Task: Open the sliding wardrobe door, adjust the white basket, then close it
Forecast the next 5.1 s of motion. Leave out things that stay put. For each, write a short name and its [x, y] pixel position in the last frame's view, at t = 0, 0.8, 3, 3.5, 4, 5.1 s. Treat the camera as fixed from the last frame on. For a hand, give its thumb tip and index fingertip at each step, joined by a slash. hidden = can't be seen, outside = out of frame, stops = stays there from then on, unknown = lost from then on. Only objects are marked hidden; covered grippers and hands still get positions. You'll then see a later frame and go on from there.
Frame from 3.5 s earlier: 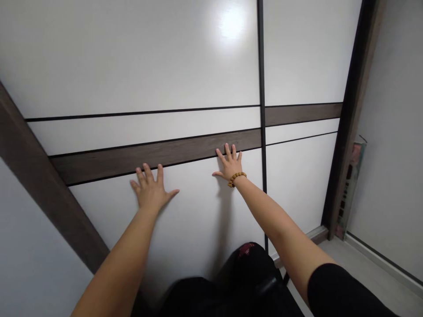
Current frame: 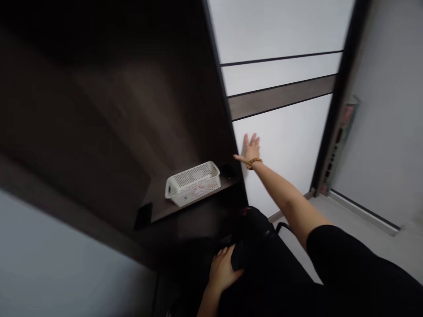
white sliding wardrobe door with wood stripe: [288, 95] [278, 100] hidden hidden hidden [277, 95]
white perforated plastic basket: [193, 184] [193, 184] [180, 165] [180, 163] [180, 161] [185, 163]
black folded umbrella: [248, 248] [242, 259] [187, 161] stops
left hand: [240, 274]/[237, 246] [235, 285]/[231, 252] [182, 171]/[175, 168] [182, 167]/[175, 164] [180, 165]/[173, 162] [209, 200]/[213, 197]

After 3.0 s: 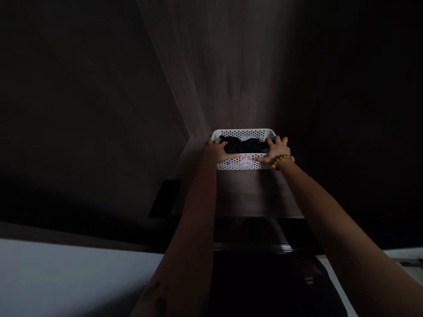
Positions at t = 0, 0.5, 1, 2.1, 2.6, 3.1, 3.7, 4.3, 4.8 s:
white perforated plastic basket: [245, 150] [242, 140] [242, 137] [264, 156] [264, 156] [264, 156] [264, 156] hidden hidden
left hand: [239, 156]/[227, 142] [238, 145]/[226, 132] [236, 139]/[226, 128] outside unknown
right hand: [253, 158]/[266, 142] [251, 147]/[262, 133] [249, 145]/[261, 131] unknown

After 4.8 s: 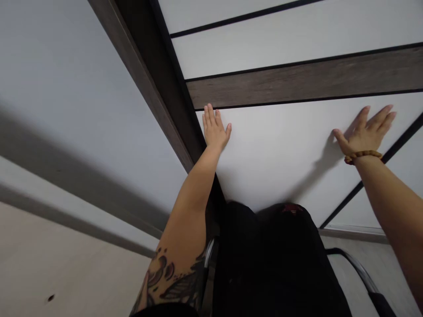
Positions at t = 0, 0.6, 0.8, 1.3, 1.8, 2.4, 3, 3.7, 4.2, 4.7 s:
white sliding wardrobe door with wood stripe: [311, 80] [318, 78] [313, 79] [310, 76] [314, 74] [314, 74] [309, 76] [307, 79] [308, 84] [281, 88]
left hand: [232, 123]/[220, 108] [232, 122]/[212, 109] [232, 121]/[209, 109] [233, 120]/[215, 112] [251, 139]/[257, 164] [246, 123]/[225, 102] [256, 123]/[227, 96] unknown
right hand: [337, 130]/[366, 107] [328, 137]/[346, 113] [325, 138]/[341, 114] [327, 135]/[337, 119] [323, 143]/[316, 164] [319, 128]/[329, 104] [292, 127]/[311, 92] [302, 117]/[324, 86] [277, 132]/[290, 99] [248, 140]/[263, 112]

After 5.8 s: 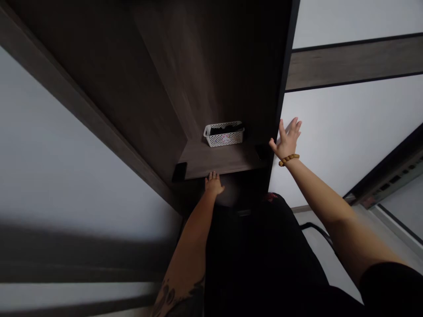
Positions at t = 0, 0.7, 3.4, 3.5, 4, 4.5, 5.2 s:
white sliding wardrobe door with wood stripe: [367, 61] [368, 61] [352, 64] stops
white perforated plastic basket: [224, 135] [224, 135] [224, 151] [224, 152] [224, 154] [222, 155] [225, 159]
black folded umbrella: [225, 129] [225, 129] [225, 129] [225, 129] [225, 129] [221, 152] hidden
left hand: [223, 187]/[219, 174] [220, 179]/[216, 169] [213, 158]/[206, 159] [213, 159]/[206, 159] [213, 161]/[206, 161] [209, 165]/[204, 163] [230, 213]/[231, 202]
right hand: [271, 141]/[281, 118] [293, 134]/[306, 116] unknown

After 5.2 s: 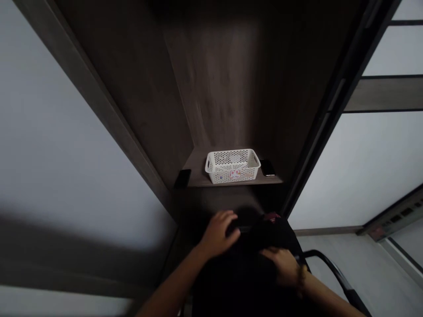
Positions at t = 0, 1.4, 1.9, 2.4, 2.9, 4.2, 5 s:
white sliding wardrobe door with wood stripe: [390, 94] hidden outside outside outside [393, 94] [374, 101]

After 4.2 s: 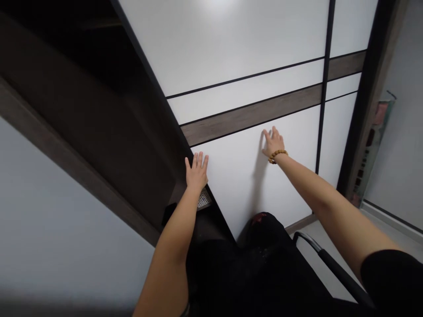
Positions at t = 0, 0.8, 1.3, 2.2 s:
white sliding wardrobe door with wood stripe: [259, 113] [258, 116] [253, 116] [250, 116]
left hand: [203, 174]/[207, 156] [230, 165]/[214, 145] [221, 168]/[209, 145] [222, 169]/[205, 144]
right hand: [261, 151]/[264, 131] [278, 145]/[287, 127] [274, 149]/[283, 128] [271, 151]/[279, 131]

